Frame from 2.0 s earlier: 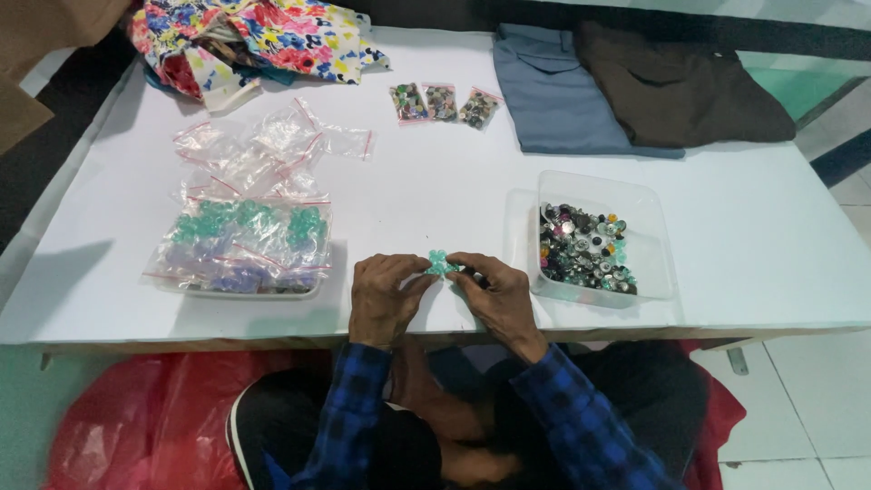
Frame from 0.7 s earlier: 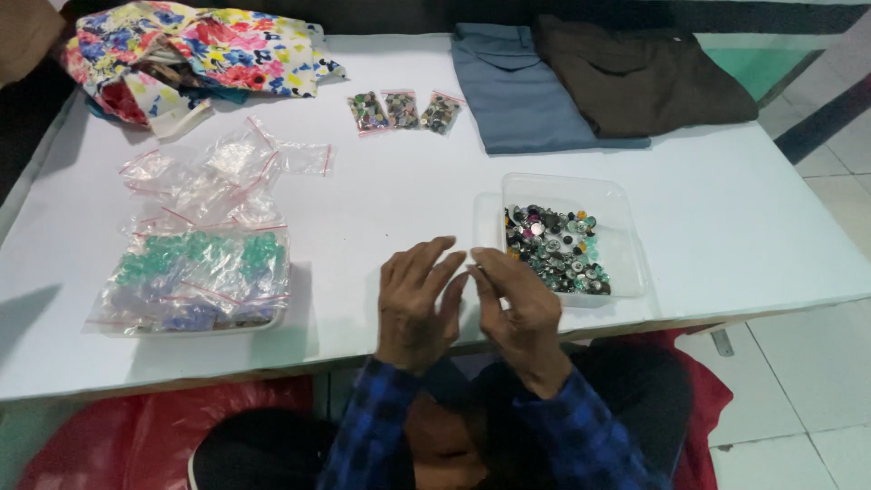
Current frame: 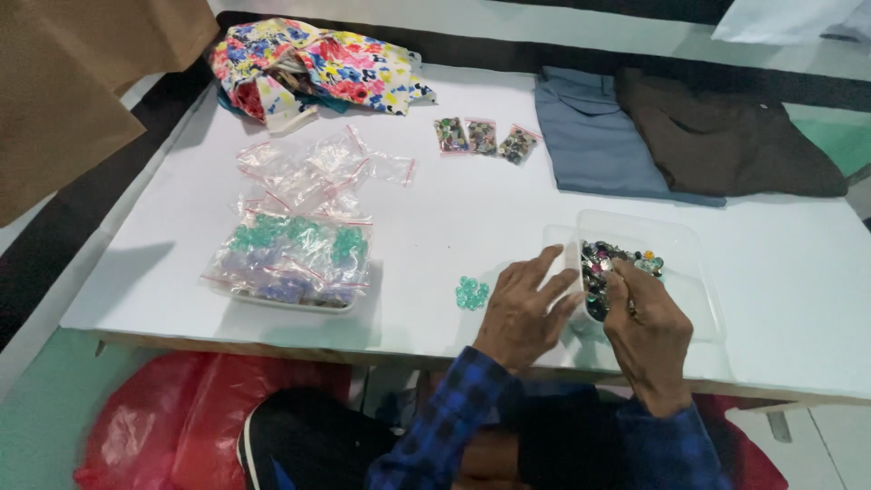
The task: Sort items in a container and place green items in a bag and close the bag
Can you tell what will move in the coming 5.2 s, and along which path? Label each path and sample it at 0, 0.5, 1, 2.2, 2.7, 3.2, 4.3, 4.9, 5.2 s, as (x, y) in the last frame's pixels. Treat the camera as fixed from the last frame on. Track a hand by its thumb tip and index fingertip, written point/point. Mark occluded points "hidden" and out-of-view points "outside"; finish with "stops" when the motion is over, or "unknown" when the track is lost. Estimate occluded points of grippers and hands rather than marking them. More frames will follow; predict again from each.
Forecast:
small clear zip bag: (392, 169) (392, 169) (389, 182) (444, 216) (462, 237) (445, 255) (438, 273) (419, 278) (406, 272)
left hand: (582, 297)/(579, 273) (416, 241)/(423, 231) (430, 243)/(426, 238) (434, 227)/(404, 203) (476, 234)/(469, 234) (432, 260)/(443, 222) (428, 281)/(435, 266) (416, 276)/(426, 245) (398, 267)/(407, 251)
right hand: (608, 274)/(613, 263) (406, 204)/(402, 195) (413, 195)/(417, 195) (470, 227)/(473, 219) (470, 241)/(472, 216) (466, 260)/(442, 253) (461, 277)/(439, 271) (441, 278)/(426, 266) (476, 265)/(474, 245)

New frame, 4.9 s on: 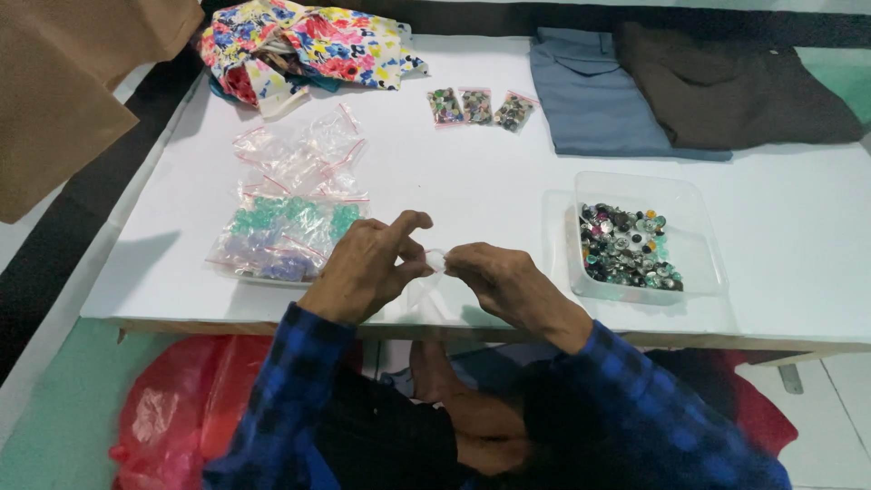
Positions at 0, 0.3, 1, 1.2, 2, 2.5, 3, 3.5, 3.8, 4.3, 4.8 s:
small clear zip bag: (431, 272) (416, 266) (430, 265) (425, 261) (423, 263) (423, 263) (425, 261) (426, 264) (430, 266) (429, 264) (423, 256)
left hand: (427, 269)/(436, 236) (407, 261)/(416, 242) (424, 268)/(437, 245) (418, 262)/(430, 238) (427, 261)/(427, 234) (427, 261)/(426, 236) (418, 259)/(420, 238) (425, 263)/(431, 241) (428, 262)/(436, 242) (434, 263)/(433, 238) (423, 256)/(421, 235)
right hand: (456, 271)/(438, 259) (493, 254)/(489, 232) (494, 264)/(484, 256) (495, 260)/(488, 250) (439, 249)/(434, 234) (444, 263)/(440, 248) (457, 250)/(448, 222) (488, 263)/(469, 258) (488, 266)/(478, 268) (461, 244)/(455, 228) (481, 265)/(465, 252)

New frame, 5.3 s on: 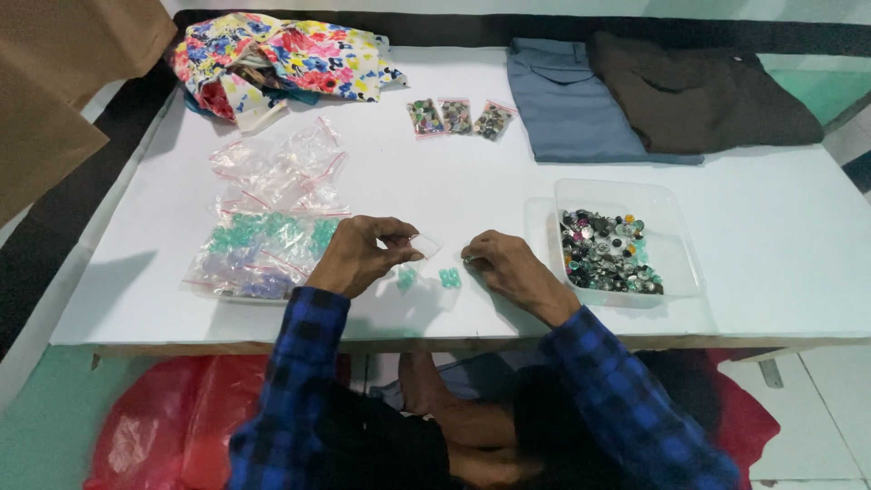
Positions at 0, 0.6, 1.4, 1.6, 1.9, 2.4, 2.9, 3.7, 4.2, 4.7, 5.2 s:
small clear zip bag: (415, 259) (412, 258) (414, 257) (410, 260) (411, 260) (412, 258) (414, 254) (438, 252) (434, 254) stops
bunch of translucent green buttons: (449, 278) (401, 276) (404, 278) (401, 278) (401, 277) (403, 275) (406, 272) (435, 272) (430, 275) stops
left hand: (417, 257)/(416, 236) (411, 256)/(410, 235) (416, 259)/(413, 239) (416, 258)/(413, 236) (413, 257)/(409, 235) (411, 256)/(409, 236) (414, 252)/(410, 232) (436, 224)/(430, 225) stops
right hand: (473, 262)/(462, 257) (441, 237)/(428, 223) (437, 248)/(428, 227) (424, 246)/(414, 226) (445, 276)/(441, 257) (458, 263)/(454, 251) (434, 242)/(432, 210) (450, 234)/(442, 203) (450, 231)/(447, 223) stops

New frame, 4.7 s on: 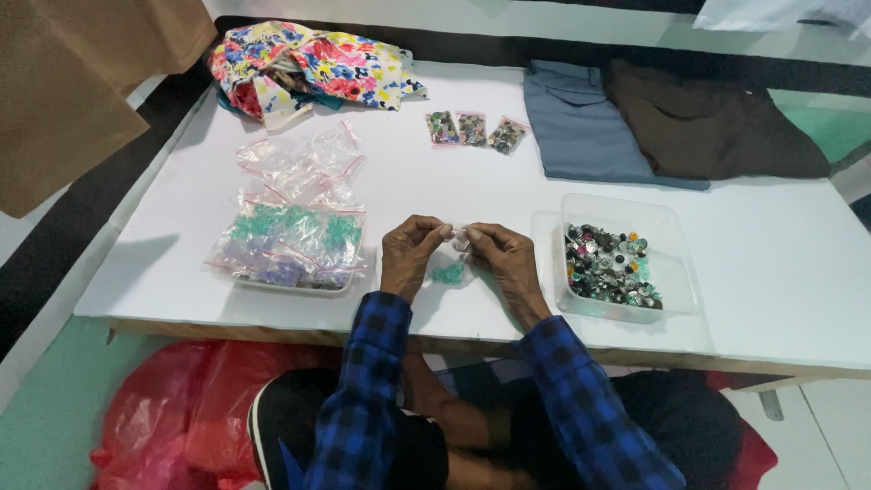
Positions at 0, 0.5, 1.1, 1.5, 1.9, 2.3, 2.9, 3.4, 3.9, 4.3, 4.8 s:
small clear zip bag: (450, 255) (450, 258) (446, 252) (451, 240) (464, 238) (464, 240) (464, 232) (393, 211) (295, 209) (294, 231) (304, 232)
bunch of translucent green buttons: (448, 274) (448, 276) (444, 274) (465, 252) (479, 244) (470, 245) (473, 235) (411, 211) (303, 203) (296, 221) (303, 218)
left hand: (453, 227)/(447, 225) (453, 226)/(446, 226) (449, 229)/(440, 225) (436, 218)/(425, 218) (435, 231)/(431, 219) (435, 237)/(430, 222) (436, 247)/(416, 228) (379, 241)/(339, 228) (270, 226)/(258, 237) (268, 223)/(267, 213) (316, 245)/(314, 221)
right hand: (468, 231)/(465, 226) (465, 234)/(463, 230) (451, 259)/(453, 243) (461, 264)/(471, 235) (476, 245)/(483, 220) (486, 241)/(500, 212) (480, 230)/(491, 213) (416, 196)/(417, 186) (287, 180)/(284, 170) (300, 206)/(309, 187) (329, 261)/(313, 230)

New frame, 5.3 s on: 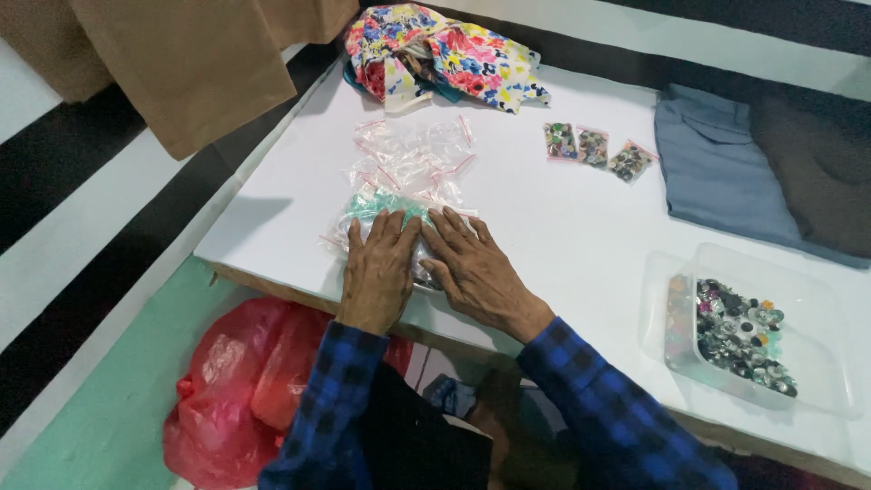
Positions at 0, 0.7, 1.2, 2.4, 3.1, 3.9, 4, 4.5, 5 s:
left hand: (407, 254)/(420, 223) (351, 212)/(338, 191) (371, 206)/(365, 192) (691, 294)/(722, 285) (674, 291)/(714, 278) (712, 303)/(725, 293) (713, 302)/(726, 296) (715, 295)/(729, 290) (743, 289)/(754, 283)
right hand: (423, 264)/(415, 225) (414, 271)/(401, 236) (410, 278)/(401, 233) (739, 321)/(698, 314) (713, 312)/(697, 299) (760, 301)/(742, 287) (762, 302)/(738, 283) (780, 290)/(747, 277) (756, 319)/(760, 310)

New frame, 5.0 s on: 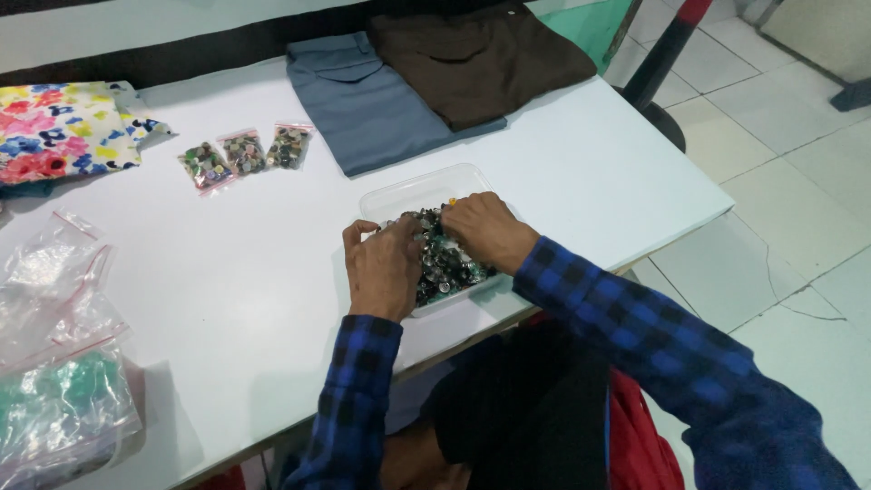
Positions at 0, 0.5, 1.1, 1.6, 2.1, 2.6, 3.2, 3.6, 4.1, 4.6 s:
few translucent green buttons: hidden hidden hidden (442, 237) (447, 243) (442, 232) (302, 307) (305, 316) (300, 318) hidden
left hand: (416, 245)/(423, 232) (424, 245)/(429, 235) (428, 254)/(432, 241) (434, 242)/(435, 223) (431, 242)/(434, 233) (431, 236)/(436, 230) (298, 313)/(296, 305) (302, 325)/(303, 306) (293, 330)/(288, 311) (368, 286)/(368, 272)
right hand: (465, 239)/(464, 229) (475, 245)/(463, 247) (457, 241)/(445, 240) (445, 232)/(434, 226) (450, 239)/(431, 224) (443, 234)/(428, 224) (307, 313)/(292, 291) (308, 324)/(300, 299) (298, 326)/(294, 299) (456, 214)/(441, 214)

